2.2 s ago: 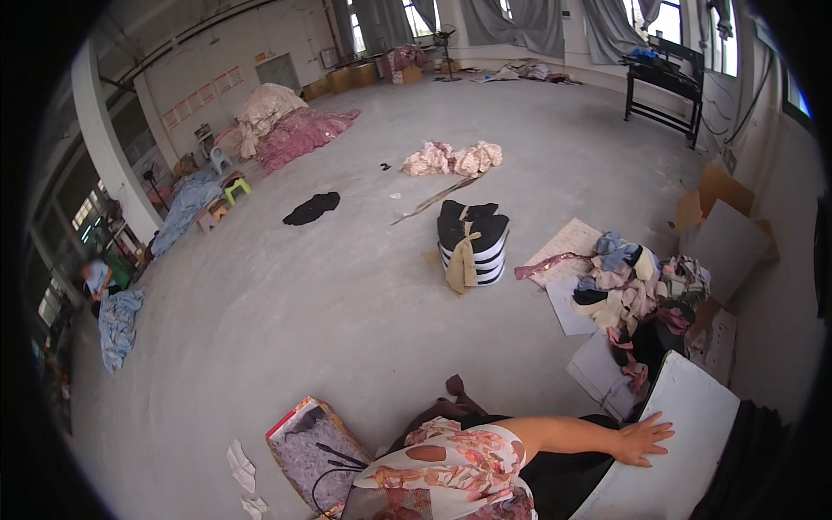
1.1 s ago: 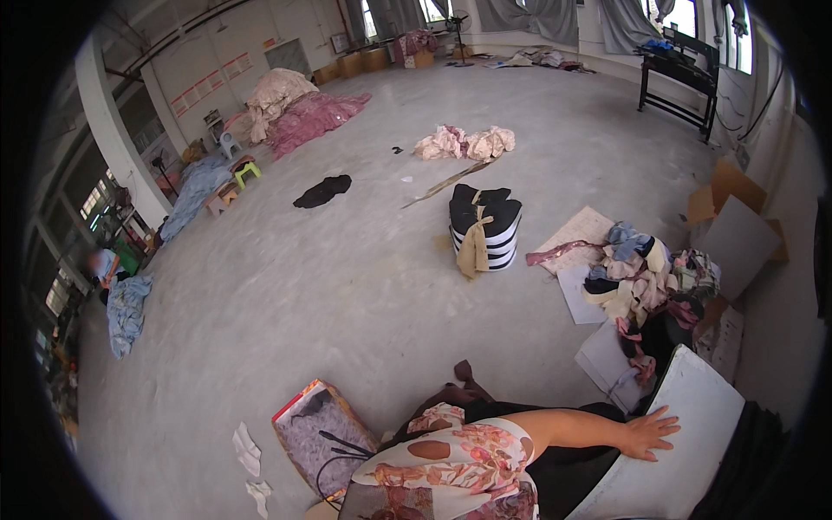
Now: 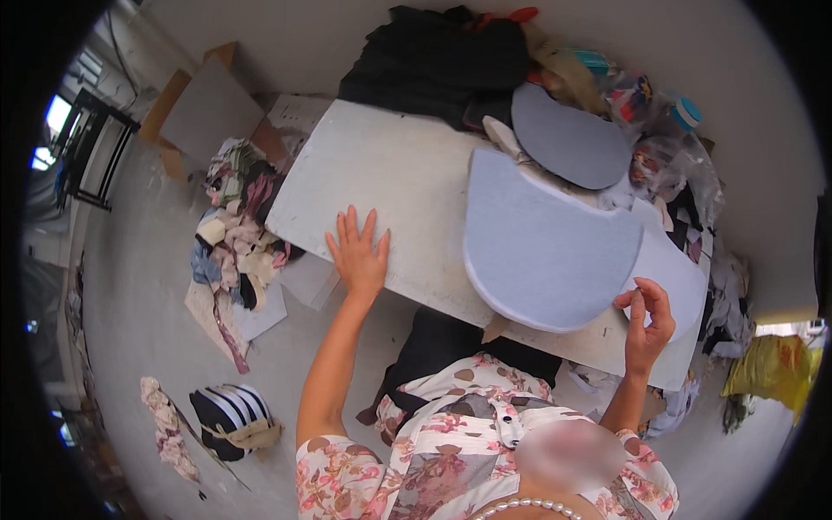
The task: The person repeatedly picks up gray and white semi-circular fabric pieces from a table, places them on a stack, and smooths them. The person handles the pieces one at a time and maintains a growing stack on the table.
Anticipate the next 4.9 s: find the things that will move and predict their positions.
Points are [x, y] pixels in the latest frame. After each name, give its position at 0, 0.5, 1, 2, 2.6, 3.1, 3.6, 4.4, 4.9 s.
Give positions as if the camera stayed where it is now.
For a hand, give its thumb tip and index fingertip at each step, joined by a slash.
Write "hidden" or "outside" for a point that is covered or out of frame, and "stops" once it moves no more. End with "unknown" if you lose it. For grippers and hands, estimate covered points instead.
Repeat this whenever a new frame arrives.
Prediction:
gray semi-circular fabric piece: [569, 140] [569, 140] [569, 140] [563, 144] [562, 157] [576, 145] [573, 134] [553, 247] [526, 247]
left hand: [386, 236]/[372, 213] [390, 259]/[391, 223] [400, 202]/[397, 191] [436, 151]/[438, 151] [495, 106]/[496, 109] [563, 87]/[559, 89] [517, 44]/[520, 44] [453, 131]/[460, 127] [478, 159]/[465, 165]
right hand: [637, 294]/[637, 281] [639, 300]/[638, 281] [604, 181]/[604, 172] [586, 189]/[583, 173] [531, 109]/[532, 111] [575, 99]/[563, 81] [657, 178]/[653, 165] [692, 251]/[678, 234] [627, 230]/[630, 241]

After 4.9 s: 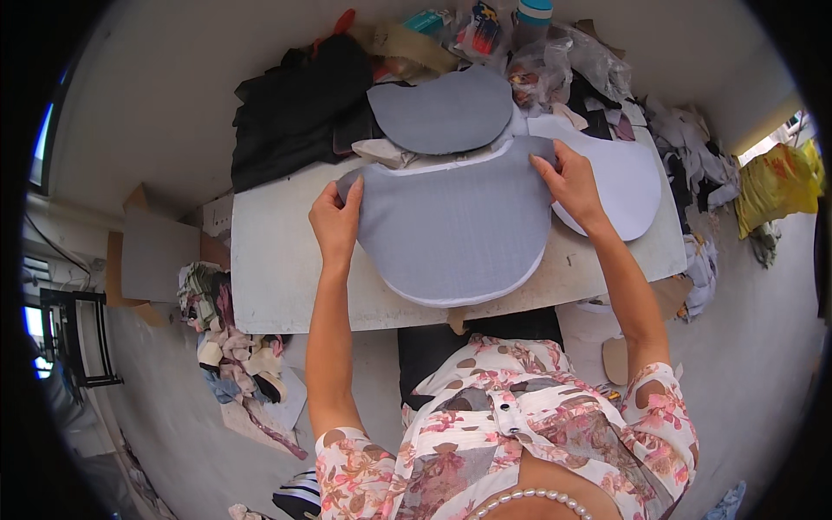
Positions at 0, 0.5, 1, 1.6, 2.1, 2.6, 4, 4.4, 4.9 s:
sheer white semi-circular fabric piece: [614, 182] [614, 182] [614, 182] [614, 182] [605, 183] [602, 188] [576, 189] [470, 257] [450, 240]
left hand: [359, 180]/[355, 190] [358, 175]/[350, 195] [368, 193]/[352, 168] [397, 202]/[387, 163] [484, 158]/[486, 140] [534, 129]/[524, 124] [375, 142]/[381, 109] [285, 220]/[295, 229] [347, 200]/[347, 208]
right hand: [531, 159]/[543, 166] [528, 155]/[543, 156] [507, 174]/[517, 125] [540, 152]/[547, 141] [542, 149]/[550, 150] [573, 143]/[573, 145] [657, 220]/[657, 202] [630, 196]/[630, 188] [546, 161]/[550, 168]

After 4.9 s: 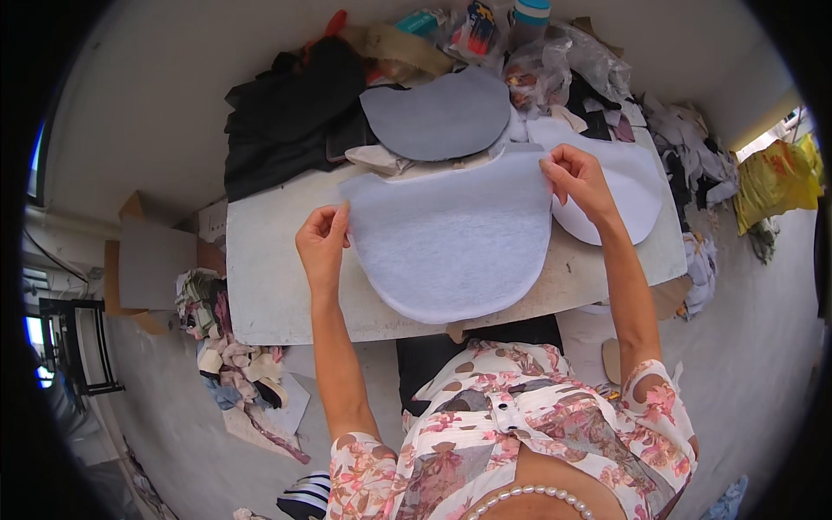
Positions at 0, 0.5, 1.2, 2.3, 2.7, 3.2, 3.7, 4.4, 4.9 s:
gray semi-circular fabric piece: [438, 118] [438, 118] [438, 118] [431, 119] [409, 94] [431, 172] [439, 239] [443, 239] [456, 232]
left hand: [346, 206]/[346, 213] [350, 205]/[333, 199] [371, 204]/[359, 179] [372, 78]/[367, 77] [286, 79]/[280, 77] [234, 172]/[247, 157] [281, 214]/[288, 208] [335, 196]/[332, 195] [411, 236]/[393, 193]
right hand: [544, 165]/[548, 171] [533, 163]/[544, 140] [404, 132]/[412, 122] [438, 92]/[423, 84] [521, 74]/[517, 69] [597, 86]/[572, 80] [560, 155]/[543, 155] [518, 162]/[535, 147] [481, 214]/[483, 164]

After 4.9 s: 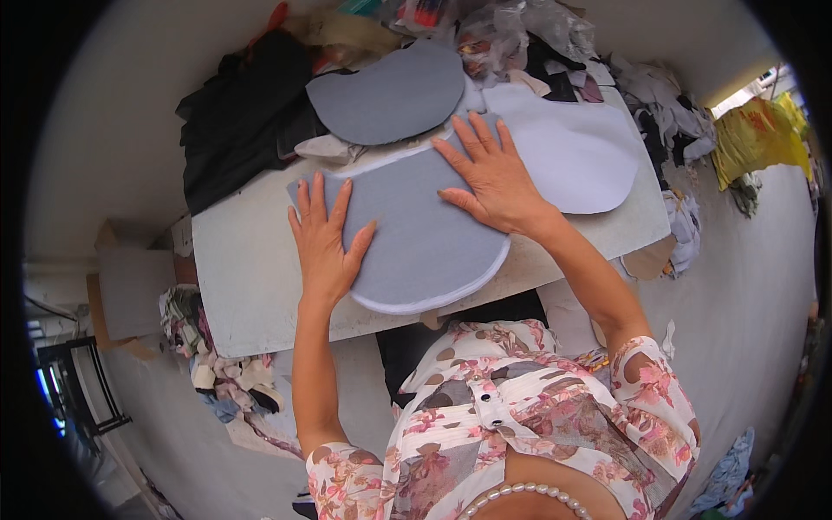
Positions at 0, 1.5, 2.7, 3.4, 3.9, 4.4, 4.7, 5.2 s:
sheer white semi-circular fabric piece: [572, 153] [568, 150] [635, 120] [632, 154] [407, 279] [418, 233] stops
left hand: [372, 227]/[348, 185] [512, 89]/[486, 87] [537, 45]/[542, 54] [288, 103]/[310, 106] [261, 249]/[272, 248] [306, 194]/[303, 204] [304, 199]/[289, 197] [371, 239]/[350, 195]
right hand: [442, 194]/[438, 141] [589, 118]/[587, 114] [701, 139]/[708, 134] [735, 161]/[727, 151] [541, 190]/[534, 195] [505, 148]/[515, 152] [499, 148]/[511, 126] [458, 180]/[450, 135]

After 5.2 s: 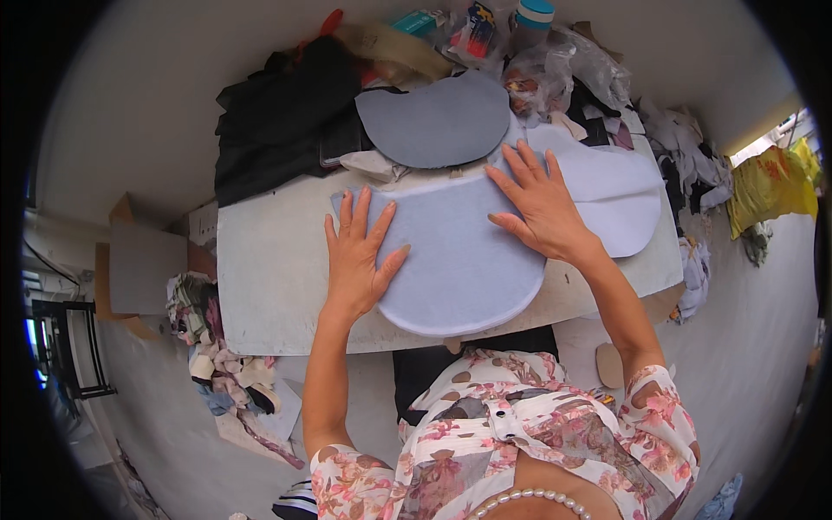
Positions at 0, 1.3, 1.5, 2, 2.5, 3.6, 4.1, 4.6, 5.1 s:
gray semi-circular fabric piece: [435, 123] [426, 118] [424, 127] [404, 90] [443, 236] stops
left hand: [408, 251]/[393, 207] [376, 88]/[376, 81] [356, 85]/[362, 66] [256, 80]/[275, 77] [261, 221]/[273, 199] [349, 205]/[328, 191] [383, 235]/[370, 196] [379, 204]/[377, 185] [415, 191]/[417, 177]
right hand: [493, 208]/[491, 167] [398, 85]/[376, 66] [446, 94]/[435, 88] [542, 47]/[529, 47] [600, 140]/[575, 140] [518, 171]/[533, 145] [529, 170]/[531, 150] [574, 161]/[574, 155] [560, 168]/[570, 164]

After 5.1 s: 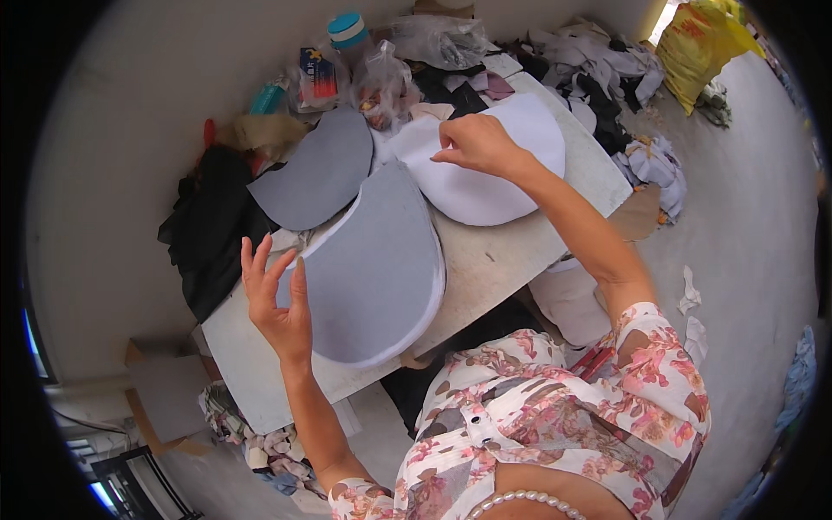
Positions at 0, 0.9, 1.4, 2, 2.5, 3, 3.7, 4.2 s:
sheer white semi-circular fabric piece: [487, 172] [485, 163] [481, 162] [335, 308] [361, 312] [370, 289] [379, 295] [379, 295]
left hand: [300, 265]/[295, 254] [429, 125]/[426, 137] [411, 130]/[415, 125] [220, 360]/[234, 348] [264, 313]/[271, 312] [277, 294]/[278, 301] [333, 311]/[309, 280] [270, 306]/[264, 290]
right hand: [443, 158]/[453, 148] [459, 138]/[457, 129] [546, 124]/[540, 111] [508, 172]/[506, 155] [410, 194]/[417, 190] [407, 182]/[416, 177] [389, 239]/[363, 204] [280, 190]/[284, 181]

